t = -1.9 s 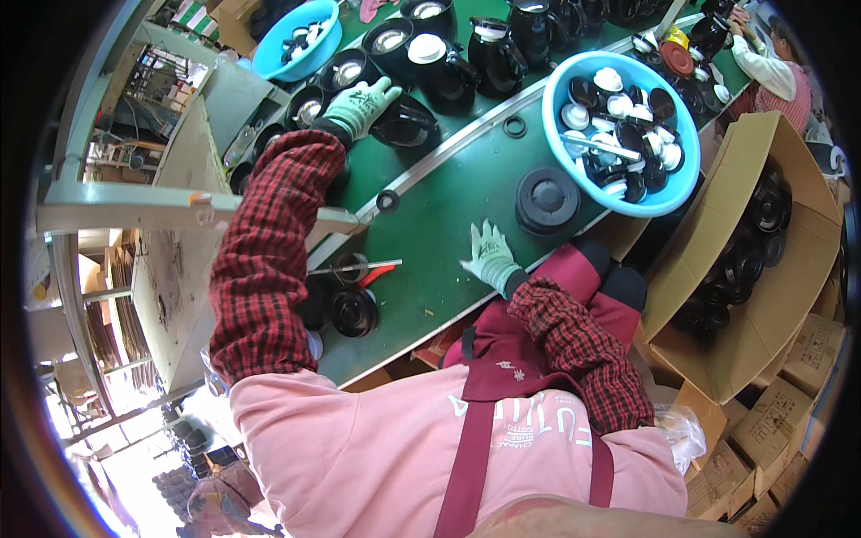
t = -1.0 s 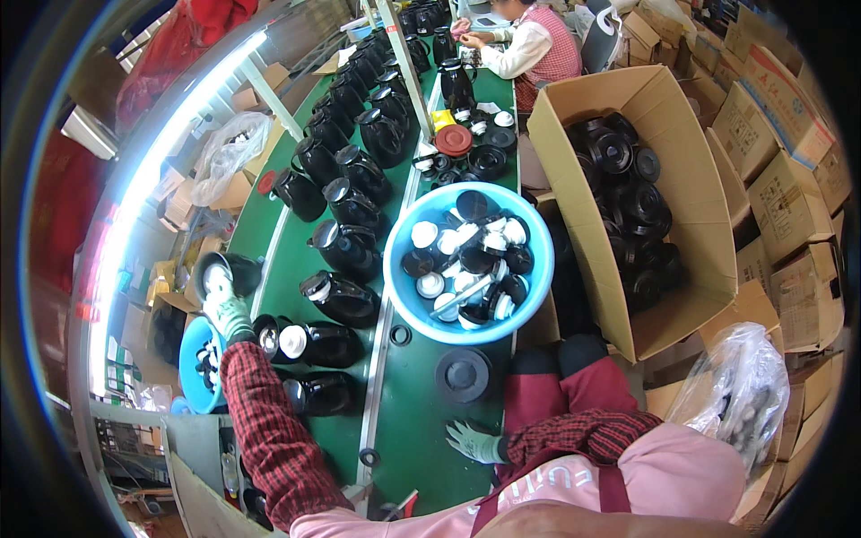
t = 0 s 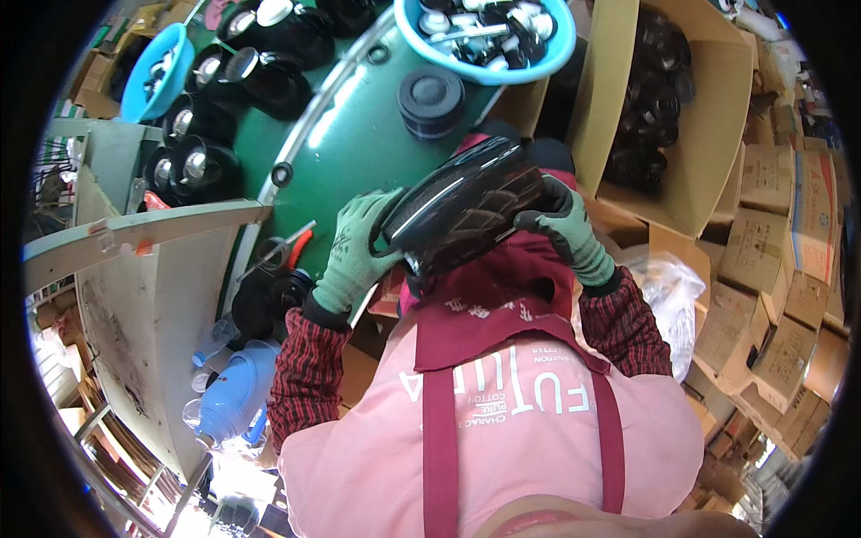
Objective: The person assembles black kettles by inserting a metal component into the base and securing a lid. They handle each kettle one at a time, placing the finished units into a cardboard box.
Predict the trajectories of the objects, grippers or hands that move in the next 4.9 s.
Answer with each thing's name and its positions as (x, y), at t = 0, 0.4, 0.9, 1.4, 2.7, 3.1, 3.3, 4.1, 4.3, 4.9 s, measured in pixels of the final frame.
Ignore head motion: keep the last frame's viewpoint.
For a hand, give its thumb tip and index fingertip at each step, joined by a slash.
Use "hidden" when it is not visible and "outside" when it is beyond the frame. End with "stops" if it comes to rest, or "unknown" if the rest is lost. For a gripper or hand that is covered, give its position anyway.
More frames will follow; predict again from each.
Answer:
black kettle: (464, 208) (453, 259) (334, 239) (396, 210) (466, 210) (483, 202) (466, 197) (476, 203) (513, 199) (536, 218)
round black base cap: (430, 94) (430, 94) (421, 104) (445, 160) (534, 192) (557, 188) (540, 172) (552, 202) hidden hidden
left hand: (404, 248)/(398, 195) (405, 279)/(409, 241) (366, 267)/(348, 237) (390, 257)/(378, 217) (361, 225)/(373, 205) (408, 201)/(406, 163) (390, 203)/(397, 180) (411, 195)/(417, 161) (459, 198)/(459, 143) (554, 272)/(534, 224)
right hand: (518, 220)/(516, 185) (510, 224)/(498, 200) (408, 133)/(395, 83) (438, 219)/(431, 110) (564, 161)/(520, 123) (550, 146)/(509, 120) (568, 159)/(519, 119) (559, 165)/(528, 137) (574, 178)/(535, 157) (564, 207)/(528, 178)

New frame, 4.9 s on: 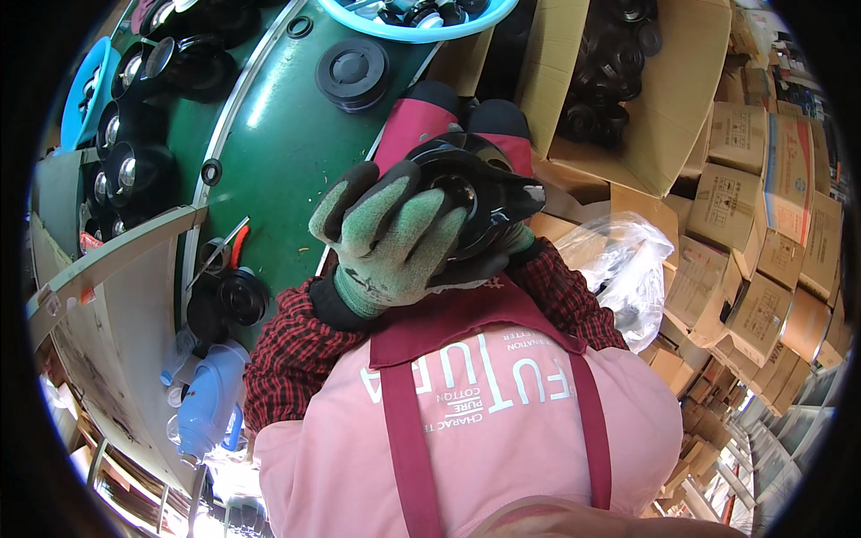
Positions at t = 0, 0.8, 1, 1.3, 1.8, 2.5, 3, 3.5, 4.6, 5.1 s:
black kettle: (471, 195) (477, 205) (463, 199) (444, 205) (485, 170) (520, 144) (450, 171) (480, 184) stops
round black base cap: hidden hidden hidden hidden hidden (520, 98) (463, 140) (459, 170) stops
metal T-handle wrench: outside outside outside outside outside outside outside (487, 114) (478, 143) (417, 162)
left hand: (491, 263)/(460, 213) (493, 258)/(474, 210) (495, 251)/(419, 140) (476, 259)/(394, 140) (436, 251)/(420, 185) (512, 212)/(530, 140) (436, 190)/(442, 131) (469, 108)/(472, 86) (470, 71)/(468, 33) (428, 154)/(410, 150)
right hand: (507, 177)/(463, 145) (460, 212)/(459, 169) (448, 227)/(454, 184) (441, 225)/(467, 170) (538, 152)/(524, 118) (493, 80)/(485, 61) (419, 1)/outside (504, 125)/(490, 106) (490, 91)/(493, 67) (388, 123)/(384, 114)

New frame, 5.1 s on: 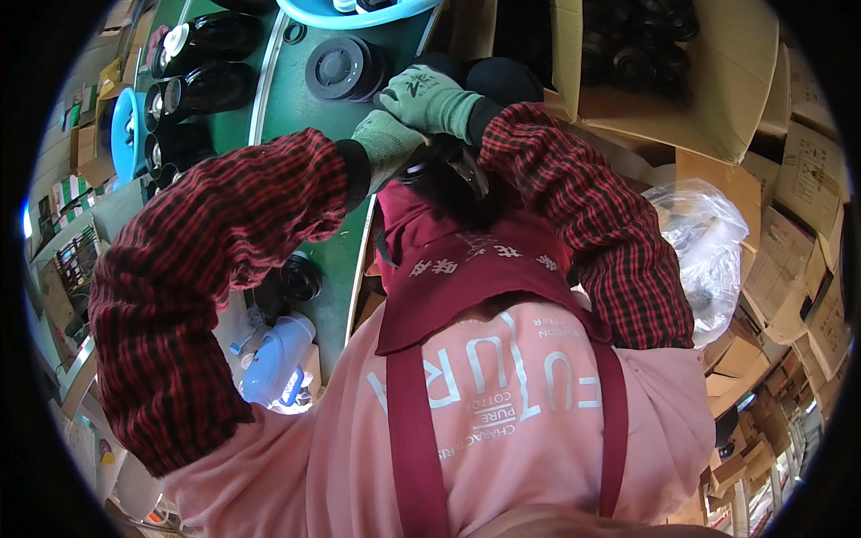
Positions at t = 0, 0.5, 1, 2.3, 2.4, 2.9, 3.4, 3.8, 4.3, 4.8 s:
black kettle: (457, 191) (457, 191) (457, 191) (301, 192) (341, 162) (319, 171) (302, 179) (308, 176) (314, 175) (287, 196)
metal T-handle wrench: (424, 145) (444, 121) (458, 124) outside stops
black and white stopper lid: hidden hidden hidden hidden outside (299, 154) (327, 136) (332, 136) (325, 134) (278, 183)
left hand: (427, 139)/(415, 135) (421, 128)/(438, 111) (440, 125)/(472, 110) (302, 178)/(326, 164) (311, 151)/(340, 145) (300, 179)/(292, 172) (305, 201)/(274, 182) (299, 193)/(279, 179) (289, 179)/(284, 171) (297, 204)/(251, 167)
right hand: (388, 110)/(387, 101) (459, 113)/(455, 98) (472, 137)/(499, 133) outside outside (322, 137)/(307, 108) (340, 121)/(330, 127) (345, 119)/(335, 126) (338, 117)/(333, 113) (290, 179)/(287, 153)

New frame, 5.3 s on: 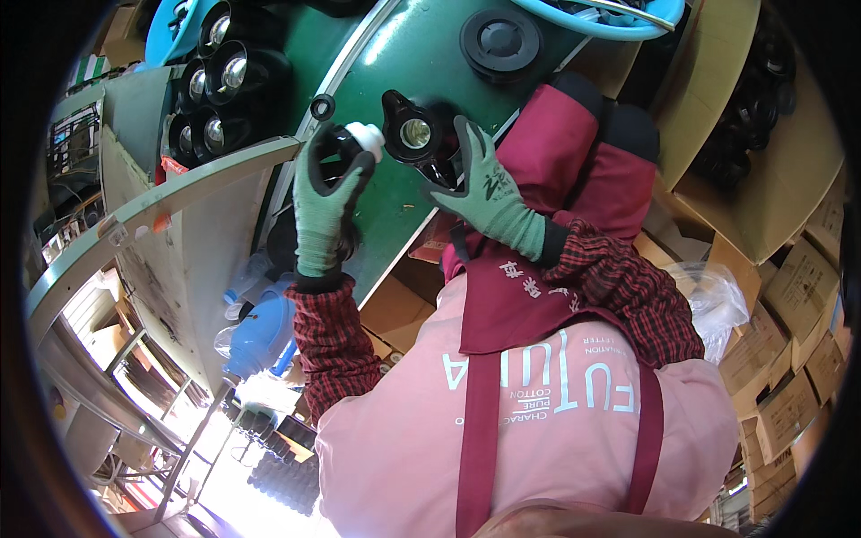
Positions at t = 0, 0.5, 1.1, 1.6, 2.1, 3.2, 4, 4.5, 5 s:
black kettle: (421, 134) (432, 137) (429, 150) (425, 137) (424, 143) (298, 17) stops
black kettle: outside outside outside outside outside outside (362, 35) (489, 195) (423, 185)
black and white stopper lid: (350, 145) (418, 129) (443, 142) (421, 132) (413, 138) hidden (256, 9) stops
left hand: (369, 160)/(338, 126) (429, 159)/(398, 93) (423, 149)/(438, 77) (415, 172)/(410, 92) (402, 180)/(407, 109) outside (301, 124)/(271, 62) (442, 223)/(433, 175) (412, 226)/(430, 193)
right hand: (427, 193)/(467, 115) (427, 193)/(461, 116) (423, 189)/(456, 115) (425, 183)/(448, 112) (447, 172)/(452, 111) (332, 71)/(331, 26) (459, 103)/(416, 65) (563, 204)/(555, 164) (485, 73)/(474, 12)

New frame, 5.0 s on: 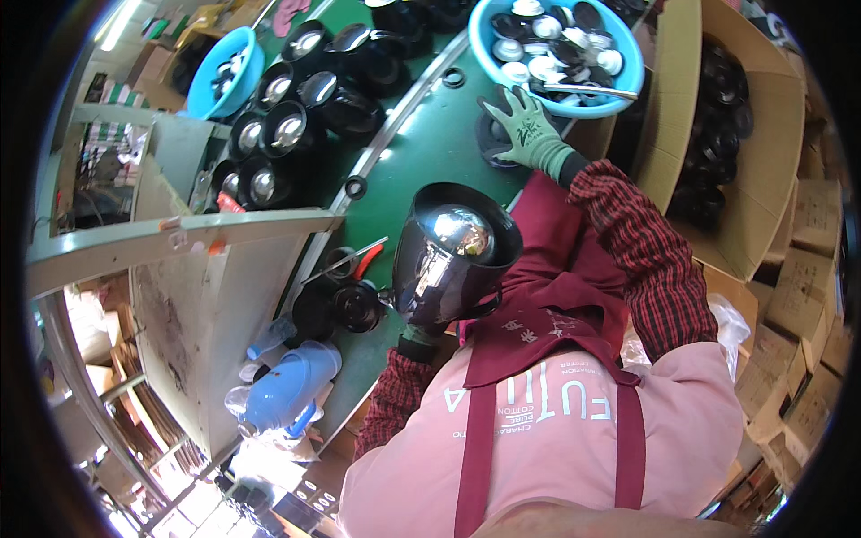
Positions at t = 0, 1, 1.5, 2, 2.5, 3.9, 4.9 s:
black kettle: (451, 253) (482, 243) (517, 252) (535, 255) (530, 238) (561, 241) (598, 266)
round black base cap: (502, 134) (564, 221) (584, 232) (617, 238) (612, 212) hidden hidden
left hand: (441, 288)/(454, 263) (434, 277)/(429, 248) (478, 251)/(468, 205) (478, 253)/(477, 215) (466, 257)/(462, 215) (522, 234)/(532, 187) (624, 313)/(600, 279)
right hand: (495, 159)/(485, 108) (549, 272)/(560, 176) (573, 199)/(546, 194) (598, 208)/(585, 171) (631, 204)/(604, 163) (631, 217)/(603, 188) (629, 234)/(594, 214)

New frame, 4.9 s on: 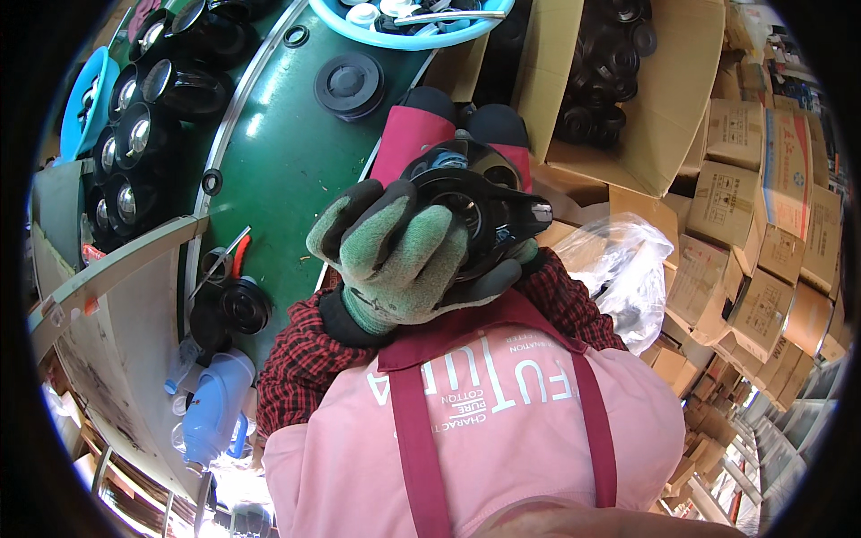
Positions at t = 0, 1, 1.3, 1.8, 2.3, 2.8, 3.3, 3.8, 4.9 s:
black kettle: (471, 208) (461, 193) (464, 181) (458, 202) stops
round black base cap: hidden (468, 161) (480, 149) (477, 173) (477, 173) (477, 173) (477, 173) (477, 173) (483, 178)
metal T-handle wrench: (451, 17) (451, 17) (436, 16) (482, 131) (480, 152) (467, 162) (421, 157) (453, 157) (447, 11)
left hand: (502, 268)/(457, 233) (439, 210)/(424, 127) (470, 201)/(458, 129) (477, 114)/(475, 91) (469, 140)/(465, 128) (530, 108)/(543, 107) (438, 147)/(432, 144) (428, 158)/(453, 141) (452, 234)/(464, 179)
right hand: (507, 165)/(460, 150) (457, 186)/(450, 145) (464, 11)/outside (501, 143)/(491, 121) (498, 167)/(493, 130) (392, 274)/(385, 263) (414, 104)/(419, 99) (454, 158)/(470, 146) (464, 22)/(470, 17)

